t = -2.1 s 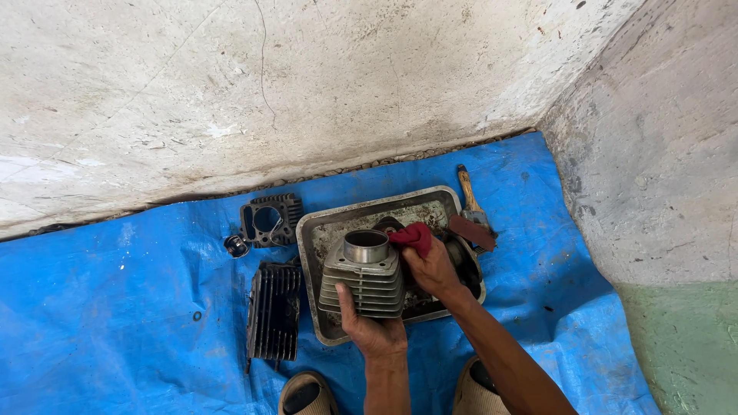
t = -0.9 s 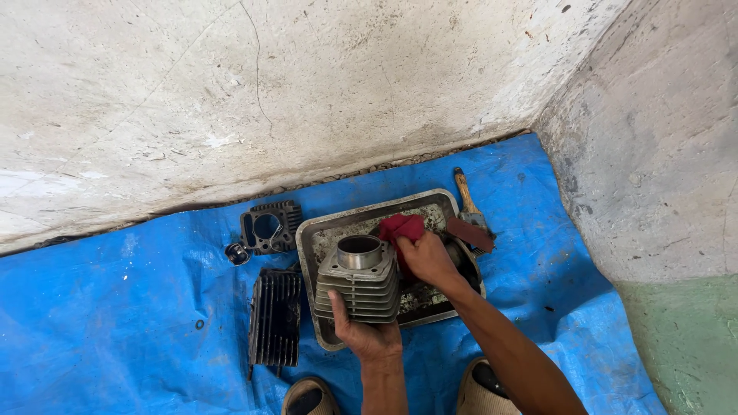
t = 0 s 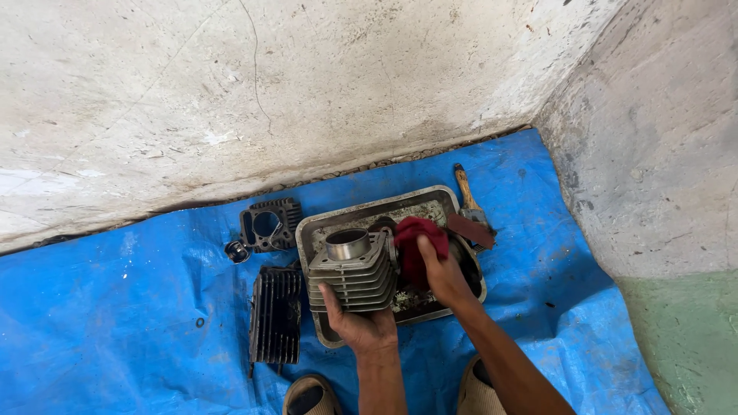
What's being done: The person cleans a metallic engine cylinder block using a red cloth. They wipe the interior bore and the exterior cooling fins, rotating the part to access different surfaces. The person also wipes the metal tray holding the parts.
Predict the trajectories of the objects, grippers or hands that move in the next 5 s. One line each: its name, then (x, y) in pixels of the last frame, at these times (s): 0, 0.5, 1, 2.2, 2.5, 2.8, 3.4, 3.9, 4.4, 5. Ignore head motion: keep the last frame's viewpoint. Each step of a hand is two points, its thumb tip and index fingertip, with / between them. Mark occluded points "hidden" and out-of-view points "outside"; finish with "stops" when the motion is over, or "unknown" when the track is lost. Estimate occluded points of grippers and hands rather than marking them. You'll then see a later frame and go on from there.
silver finned engine cylinder block: (352, 271) (357, 271) (357, 266) (358, 252) stops
red cloth: (417, 244) (421, 231) (432, 226) (432, 227) (401, 226) (410, 231) stops
left hand: (320, 286)/(333, 256) (326, 288)/(338, 258) (310, 291)/(321, 260) (370, 265)/(365, 266) (380, 262)/(368, 253) (388, 261)/(372, 252) (384, 264)/(371, 256) (384, 263)/(372, 254) (386, 263)/(374, 254) (371, 265)/(368, 270)
right hand: (422, 240)/(412, 236) (430, 224)/(418, 236) (444, 217)/(425, 212) (432, 239)/(426, 208) (391, 246)/(386, 215) (397, 244)/(400, 214) (404, 256)/(389, 219) (409, 262)/(388, 224) (417, 264)/(392, 228) (396, 255)/(391, 219)

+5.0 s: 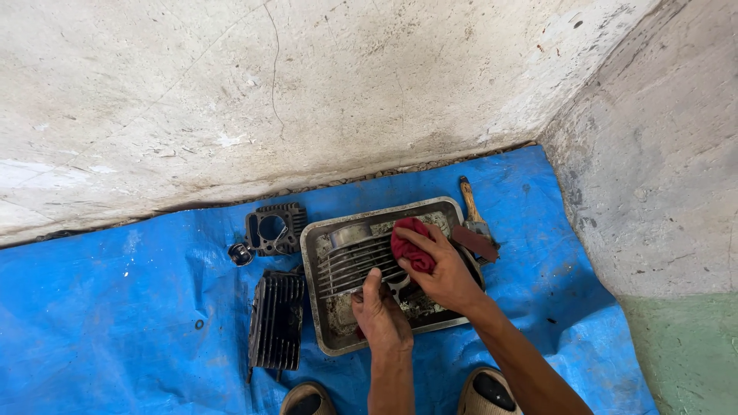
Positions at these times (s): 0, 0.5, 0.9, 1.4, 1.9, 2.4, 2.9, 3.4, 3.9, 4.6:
silver finned engine cylinder block: (360, 261) (362, 266) (367, 267) (372, 264) (379, 264) (380, 260) (374, 265) stops
red cloth: (412, 244) (416, 258) (414, 263) (417, 270) (428, 274) (425, 263) (425, 267) (487, 240) (407, 251) (447, 286)
left hand: (374, 273)/(371, 278) (367, 279)/(365, 268) (356, 280)/(364, 275) (359, 277)/(368, 275) (371, 276)/(374, 279) (374, 272)/(378, 276) (359, 273)/(367, 268) (340, 278)/(351, 268) (346, 274)/(358, 267) (338, 282)/(346, 256)
right hand: (400, 264)/(396, 229) (410, 292)/(401, 252) (404, 298)/(398, 259) (414, 305)/(403, 269) (427, 304)/(418, 279) (438, 292)/(409, 259) (420, 290)/(418, 252) (487, 251)/(480, 218) (403, 286)/(397, 251) (426, 303)/(451, 280)

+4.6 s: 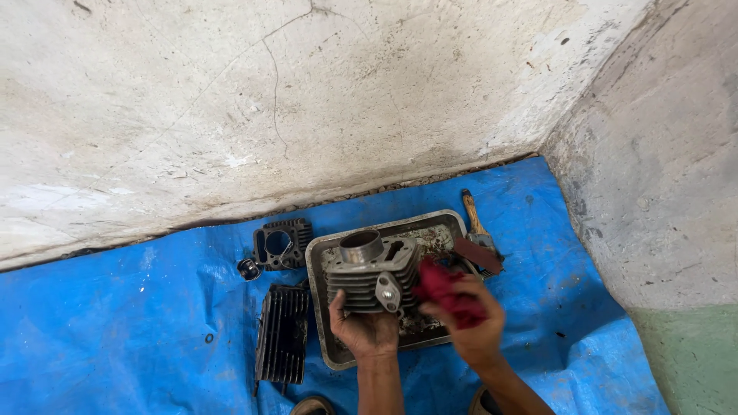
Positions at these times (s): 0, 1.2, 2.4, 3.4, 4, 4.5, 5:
red cloth: (447, 293) (455, 290) (447, 273) (409, 252) (413, 256) (420, 262) (393, 265)
left hand: (341, 290)/(349, 265) (328, 281)/(348, 256) (330, 282)/(342, 262) (350, 288)/(363, 269) (360, 291)/(382, 266) (408, 292)/(405, 274) (344, 290)/(377, 261)
right hand: (427, 310)/(451, 287) (447, 300)/(461, 277) (444, 315)/(447, 272) (417, 287)/(425, 238) (404, 291)/(386, 266) (426, 279)/(418, 255) (412, 305)/(393, 287)

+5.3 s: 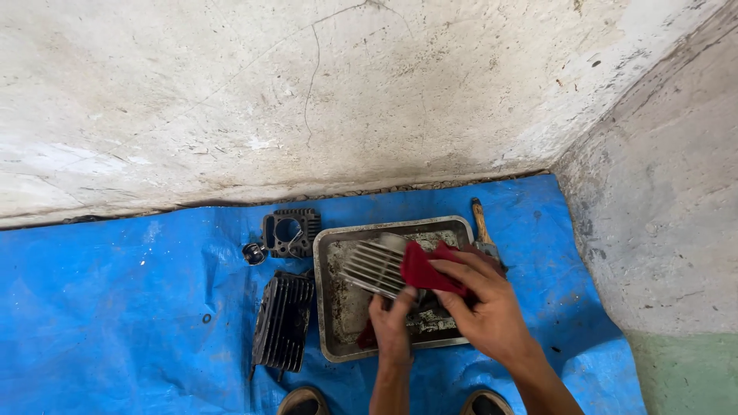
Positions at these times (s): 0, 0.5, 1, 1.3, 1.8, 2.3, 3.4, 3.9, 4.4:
silver finned engine cylinder block: (383, 267) (396, 291) (398, 288) (387, 264) (381, 267) (372, 268) (372, 271) (373, 262) (384, 261)
red cloth: (429, 267) (396, 263) (383, 252) (411, 295) (392, 273) (396, 258) (414, 287) (426, 295) (441, 286)
left hand: (407, 291)/(402, 275) (445, 309)/(429, 290) (441, 310)/(430, 294) (389, 304)/(398, 278) (355, 285)/(384, 261) (348, 284)/(370, 263) (355, 287)/(372, 267) (380, 284)/(384, 267) (388, 292)/(394, 278)
right hand: (438, 288)/(435, 260) (415, 277)/(400, 260) (406, 268)/(389, 254) (442, 317)/(427, 305) (404, 307)/(396, 285) (411, 310)/(412, 287) (413, 308)/(413, 283) (432, 304)/(440, 279) (458, 283)/(458, 261)

